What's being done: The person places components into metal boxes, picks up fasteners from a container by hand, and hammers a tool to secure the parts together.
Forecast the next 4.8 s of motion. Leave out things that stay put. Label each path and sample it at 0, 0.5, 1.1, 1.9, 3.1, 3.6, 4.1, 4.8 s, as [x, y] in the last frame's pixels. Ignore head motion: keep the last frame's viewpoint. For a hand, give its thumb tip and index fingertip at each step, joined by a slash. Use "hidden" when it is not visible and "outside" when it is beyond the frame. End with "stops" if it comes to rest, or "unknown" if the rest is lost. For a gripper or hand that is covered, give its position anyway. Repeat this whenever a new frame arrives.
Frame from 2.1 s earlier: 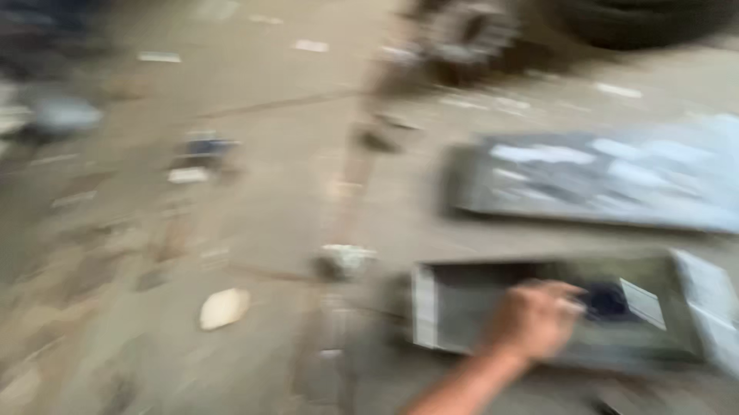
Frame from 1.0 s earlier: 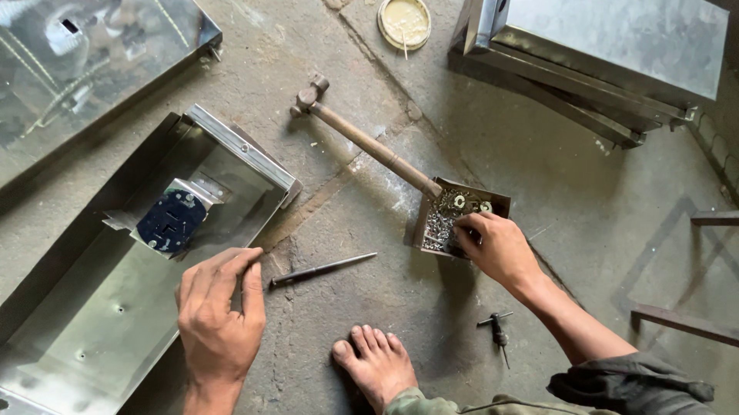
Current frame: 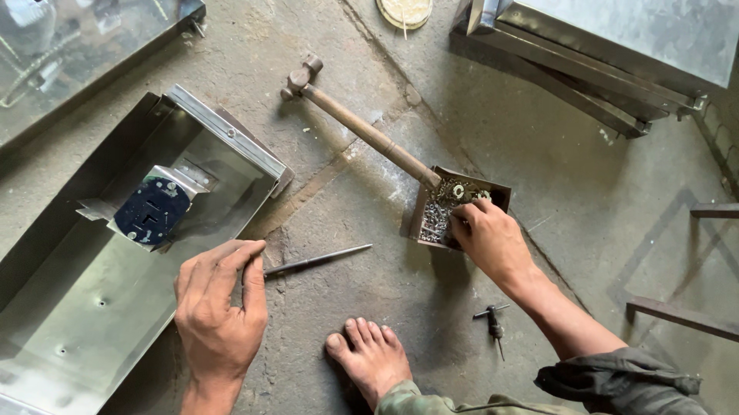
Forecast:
left hand: [257, 262]/[256, 243] [260, 264]/[258, 243] [274, 267]/[274, 247] [323, 296]/[329, 275] [342, 290]/[346, 269] [343, 235]/[344, 216] [342, 239]/[340, 220] [315, 240]/[310, 216]
right hand: [455, 223]/[458, 214] [470, 220]/[479, 213] [462, 205]/[456, 192] [452, 205]/[458, 189] [453, 198]/[460, 196] [449, 192]/[455, 185] [406, 200]/[393, 187] [430, 210]/[398, 168]

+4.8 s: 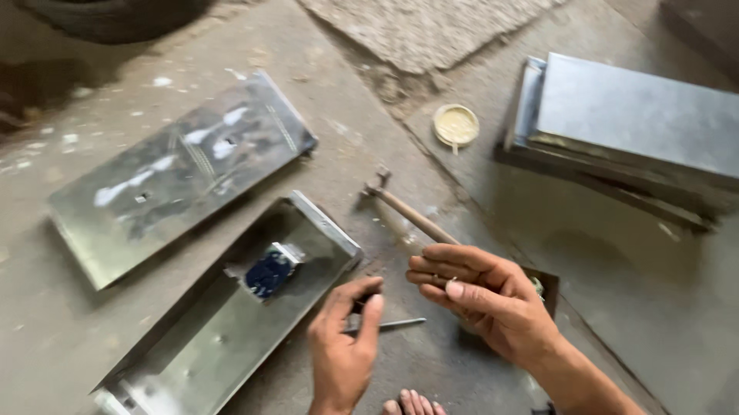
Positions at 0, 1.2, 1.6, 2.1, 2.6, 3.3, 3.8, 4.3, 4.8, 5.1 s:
small metal rivets: [451, 280] hidden hidden hidden hidden hidden hidden [244, 299] hidden hidden
left hand: [374, 300]/[372, 282] [380, 312]/[380, 298] [380, 316]/[381, 301] [362, 273]/[359, 261] [212, 304]/[248, 293] [203, 319]/[216, 312] [231, 304]/[242, 295] [235, 300]/[243, 292] [244, 304]/[248, 297] [255, 302]/[256, 293]
right hand: [458, 284]/[436, 253] [499, 281]/[498, 272] [492, 290]/[496, 286] [468, 274]/[461, 277] outside [292, 321]/[284, 258] [255, 310]/[260, 240] [262, 310]/[262, 239] [260, 310]/[262, 240] [255, 311]/[264, 240]

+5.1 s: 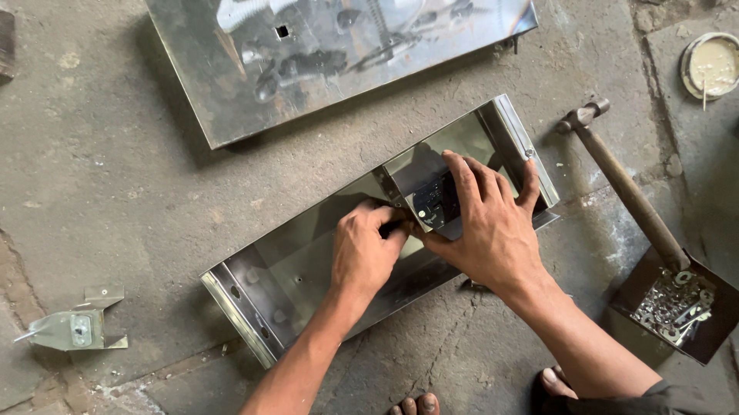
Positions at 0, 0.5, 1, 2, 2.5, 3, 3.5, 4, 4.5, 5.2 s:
left hand: [406, 225]/[404, 214] [405, 220]/[395, 214] [364, 210]/[367, 193] [381, 201]/[379, 190] [379, 203]/[376, 196] [379, 200]/[379, 197] [397, 207]/[379, 207] [464, 191]/[457, 182] [483, 160]/[463, 148] [384, 199]/[379, 197]
right hand: [412, 238]/[454, 152] [414, 238]/[454, 152] [406, 251]/[428, 156] [414, 233]/[417, 164] [402, 214]/[424, 150] [403, 208]/[425, 147] [409, 210]/[439, 159] [445, 143]/[458, 122] [423, 172]/[434, 155] [401, 216]/[443, 148]

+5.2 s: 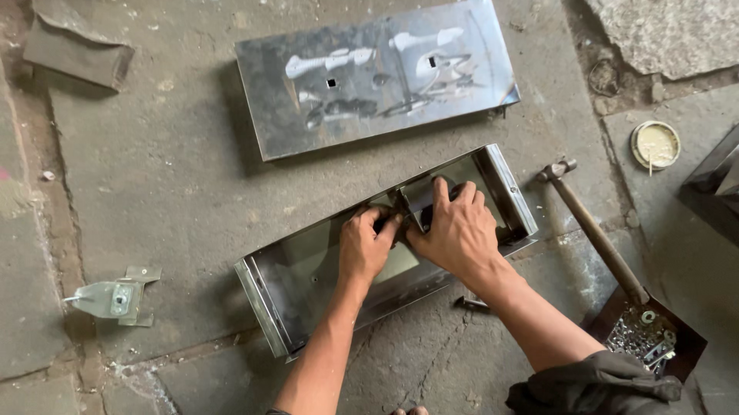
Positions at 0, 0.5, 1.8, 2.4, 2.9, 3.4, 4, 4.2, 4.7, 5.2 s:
left hand: [397, 213]/[391, 214] [397, 217]/[392, 213] [398, 219]/[395, 219] [398, 219]/[395, 214] [400, 220]/[395, 221] [400, 218]/[394, 221] [401, 217]/[392, 215] [397, 219]/[388, 211] [393, 233]/[386, 217] [387, 210]/[369, 190]
right hand: [409, 229]/[446, 179] [415, 230]/[457, 171] [410, 229]/[451, 169] [407, 243]/[415, 198] [414, 227]/[436, 198] [416, 224]/[432, 191] [416, 225]/[437, 185] [417, 226]/[441, 187] [433, 216]/[445, 188] [400, 264]/[409, 251]

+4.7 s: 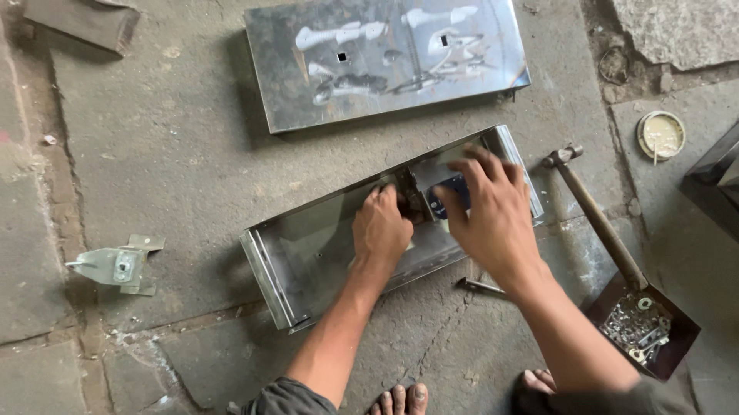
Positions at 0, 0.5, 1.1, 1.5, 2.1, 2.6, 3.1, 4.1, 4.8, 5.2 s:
open steel box with blue lock plate: [390, 227] [394, 226] [390, 282] [380, 298] [383, 294] [387, 294] [412, 295] [429, 300] [437, 268] [452, 195]
dark rectangular iron block: hidden hidden [506, 189] [506, 189] [506, 189] [496, 184] [494, 334] [478, 313] [476, 310] hidden
left hand: [399, 212]/[392, 196] [395, 187]/[376, 168] [356, 288]/[331, 247] [338, 285]/[345, 276] [361, 326]/[359, 273] [346, 313]/[354, 268] [383, 315]/[388, 258] [417, 328]/[406, 253] [441, 345]/[398, 243] [427, 270]/[448, 186]
right hand: [443, 191]/[456, 163] [406, 241]/[415, 230] [396, 326]/[378, 263] [384, 330]/[367, 273] [395, 333]/[376, 277] [480, 196]/[525, 180] [482, 335]/[488, 306] [446, 309]/[467, 320] [447, 308]/[453, 296] [442, 231]/[436, 218]

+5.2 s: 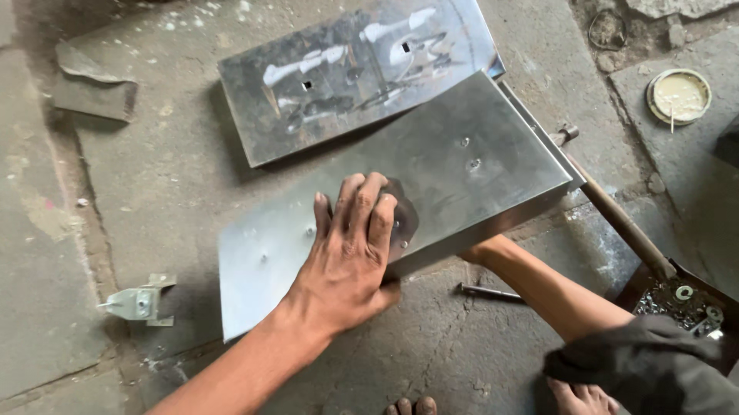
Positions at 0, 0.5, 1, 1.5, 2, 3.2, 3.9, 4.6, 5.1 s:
open steel box with blue lock plate: [398, 207] [403, 186] [397, 201] [391, 201] stops
wooden-handled hammer: [618, 213] [618, 213] [618, 213] [618, 213] [618, 213] [643, 168] [511, 236] [487, 235] [600, 116]
left hand: [392, 284]/[388, 201] [400, 225]/[413, 189] [402, 241]/[438, 195] [405, 235]/[430, 197] [402, 259]/[402, 193] [284, 227]/[272, 241] [282, 227]/[263, 247] [286, 227]/[263, 253] [284, 230]/[264, 261]
right hand: [423, 239]/[420, 225] [420, 215]/[420, 200] [675, 329]/[674, 311] [521, 195]/[540, 145] [507, 195]/[529, 148] [648, 246]/[639, 255] [539, 298]/[556, 303] [526, 296]/[545, 305] [596, 247]/[586, 271]

